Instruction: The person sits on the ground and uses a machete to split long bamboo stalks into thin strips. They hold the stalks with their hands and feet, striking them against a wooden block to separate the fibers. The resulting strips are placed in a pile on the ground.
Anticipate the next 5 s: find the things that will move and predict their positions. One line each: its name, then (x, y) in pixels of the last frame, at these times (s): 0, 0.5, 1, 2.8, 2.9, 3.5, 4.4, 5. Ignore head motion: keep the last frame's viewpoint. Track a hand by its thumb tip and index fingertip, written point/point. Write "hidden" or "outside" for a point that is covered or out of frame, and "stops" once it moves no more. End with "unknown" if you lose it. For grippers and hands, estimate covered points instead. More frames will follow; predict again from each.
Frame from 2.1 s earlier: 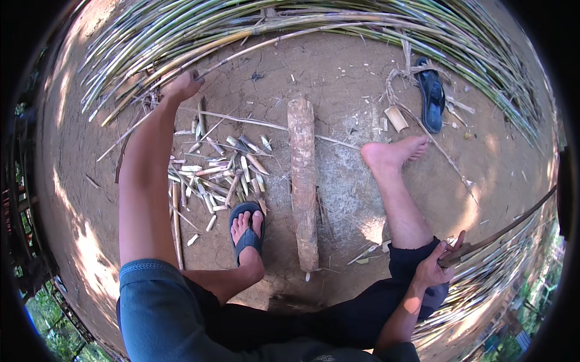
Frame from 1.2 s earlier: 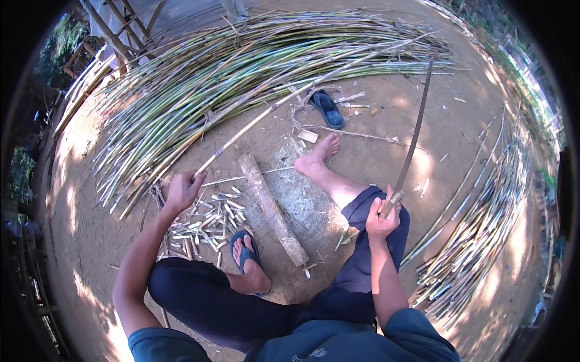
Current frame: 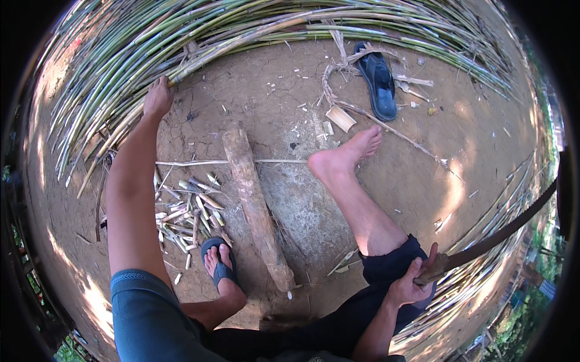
machete with wooden handle: (497, 238) (484, 240) (472, 319) (400, 346) (392, 343) (373, 307) (305, 295) (257, 284)
long yellowish bamboo stalk: (267, 29) (339, 121) (324, 262) (330, 212) (329, 211) (329, 210) (305, 218) (331, 224)
left hand: (172, 88)/(167, 80) (140, 162)/(130, 162) (90, 307)/(88, 309) (209, 203)/(203, 191) (216, 203)/(210, 191) (247, 231)/(246, 212) (163, 205)/(156, 196) (224, 217)/(218, 213)
right hand: (422, 259)/(434, 250) (412, 280)/(415, 282) (392, 343)/(392, 345) outside outside (327, 361)/(332, 351) (303, 349)/(307, 330) (268, 317)/(266, 322)

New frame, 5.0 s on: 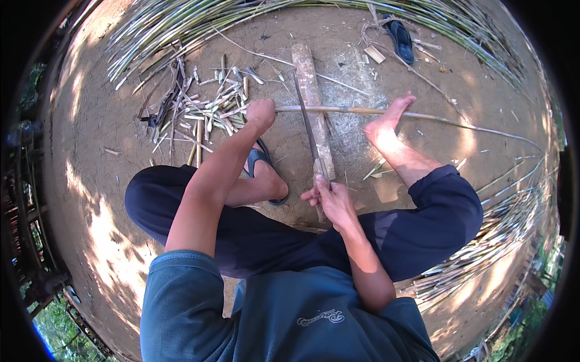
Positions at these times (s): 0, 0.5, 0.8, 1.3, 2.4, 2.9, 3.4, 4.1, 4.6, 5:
machete with wooden handle: (310, 136) (300, 131) (306, 131) (314, 131) (305, 127) (305, 113) (306, 114) (310, 132) (304, 116) (305, 92)
long yellowish bamboo stalk: (367, 111) (363, 109) (369, 109) (374, 106) (368, 100) (361, 94) (361, 94) (362, 91) (356, 90) (365, 93)
left hand: (273, 114)/(268, 111) (271, 114)/(264, 112) (275, 114)/(271, 111) (290, 113)/(287, 111) (291, 108)/(286, 105) (291, 103)/(286, 102) (294, 101)/(287, 100) (293, 102)/(289, 101) (294, 103)/(295, 103) (298, 104)/(293, 102)
right hand: (317, 175)/(309, 193) (305, 175)/(304, 187) (305, 176)/(305, 182) (318, 177)/(321, 178) (316, 168)/(316, 189) (313, 145)/(313, 166) (317, 149)/(316, 174) (319, 165)/(320, 188) (319, 153)/(322, 177) (314, 121)/(316, 147)

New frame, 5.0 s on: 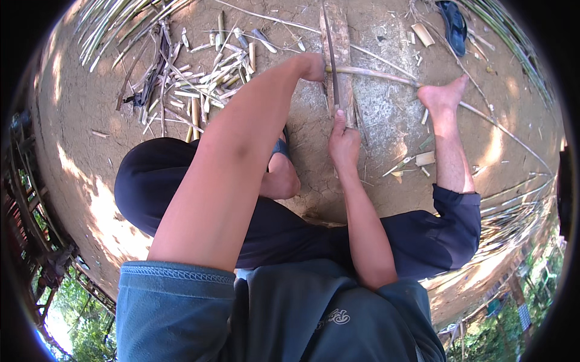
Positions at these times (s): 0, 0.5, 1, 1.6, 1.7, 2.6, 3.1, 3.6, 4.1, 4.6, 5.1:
machete with wooden handle: (333, 71) (333, 74) (331, 103) (335, 86) (336, 104) (337, 102) (337, 93) (338, 125) (340, 139) (331, 147) (337, 153)
long yellowish bamboo stalk: (406, 81) (407, 82) (403, 97) (411, 101) (409, 100) (408, 93) (408, 90) (406, 89) (407, 95) (398, 94) (401, 91)
left hand: (321, 78)/(314, 74) (318, 83)/(306, 78) (314, 107)/(302, 102) (323, 106)/(313, 101) (320, 107)/(312, 102) (320, 96)/(309, 90) (314, 87)/(308, 85) (314, 85)/(308, 81) (312, 91)/(308, 90) (300, 95)/(297, 95) (303, 86)/(300, 87)
right hand: (342, 114)/(339, 141) (341, 115)/(339, 141) (344, 149)/(344, 174) (344, 126)/(345, 153) (345, 148)/(345, 172) (345, 147)/(344, 171) (344, 137)/(342, 162) (348, 176)/(348, 198) (351, 187)/(351, 211) (346, 196)/(345, 222) (337, 216)/(341, 218)

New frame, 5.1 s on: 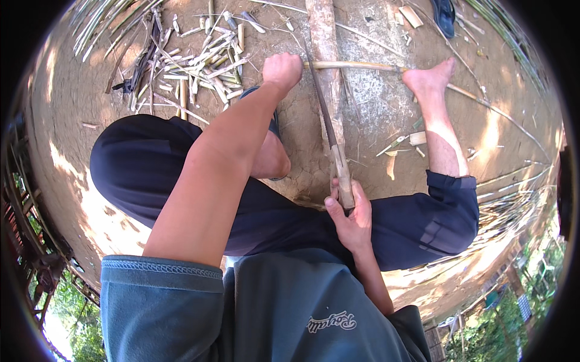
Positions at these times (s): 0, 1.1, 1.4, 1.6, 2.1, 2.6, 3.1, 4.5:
machete with wooden handle: (327, 120) (330, 126) (330, 134) (332, 140) (328, 117) (331, 123) (330, 114) (328, 101)
right hand: (329, 187)/(334, 190) (337, 189)/(348, 201) (335, 195)/(347, 210) (334, 202)/(344, 214) (333, 172)/(339, 181) (337, 176)/(343, 185) (333, 161)/(337, 169) (330, 153)/(334, 160)

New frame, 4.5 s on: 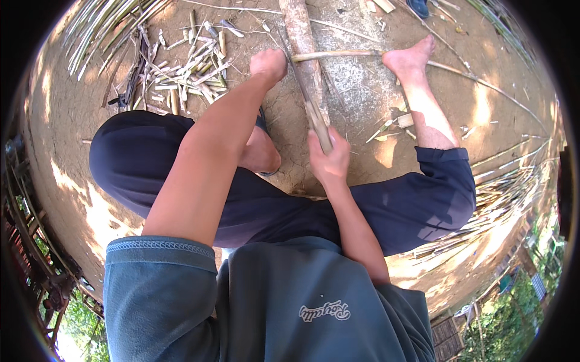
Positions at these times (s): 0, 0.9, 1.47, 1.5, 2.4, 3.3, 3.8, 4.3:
machete with wooden handle: (304, 91) (304, 95) (302, 94) (304, 98) (303, 95) (304, 95) (303, 103) (307, 113)
right hand: (312, 139)/(318, 146) (316, 149)/(321, 154) (312, 144)/(319, 148) (314, 150)/(321, 154) (313, 147)/(318, 151) (311, 144)/(317, 150) (314, 155)/(320, 160) (319, 170)/(325, 174)

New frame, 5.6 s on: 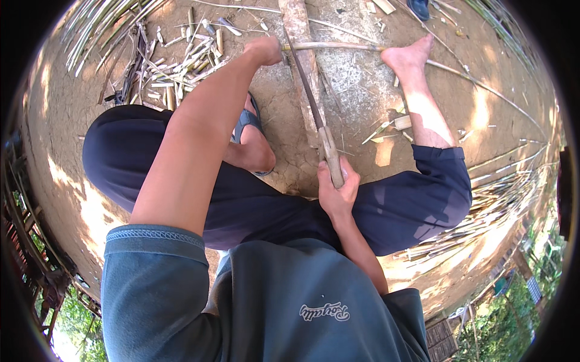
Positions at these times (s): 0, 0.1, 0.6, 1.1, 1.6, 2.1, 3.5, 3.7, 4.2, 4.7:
machete with wooden handle: (314, 109) (313, 114) (300, 92) (301, 103) (307, 113) (303, 92) (292, 55) (300, 93) (305, 86) (306, 86)
long yellowish bamboo stalk: (372, 48) (374, 48) (372, 48) (370, 47) (371, 43) (372, 46) (373, 44) (368, 43) (371, 36) (372, 39)
left hand: (273, 55)/(267, 52) (275, 54)/(269, 52) (274, 56)/(270, 52) (274, 55)/(271, 50) (272, 48)/(269, 44) (273, 49)/(271, 45) (275, 48)/(272, 46) (272, 48)/(270, 47) (272, 38)/(268, 37) (274, 44)/(265, 41)
right hand: (322, 164)/(328, 169) (321, 170)/(327, 176) (309, 144)/(314, 147) (308, 153)/(314, 156) (317, 164)/(319, 163) (309, 127)/(310, 145) (306, 88)/(310, 118) (314, 123)/(315, 142) (324, 127)/(325, 151) (327, 128)/(332, 156)

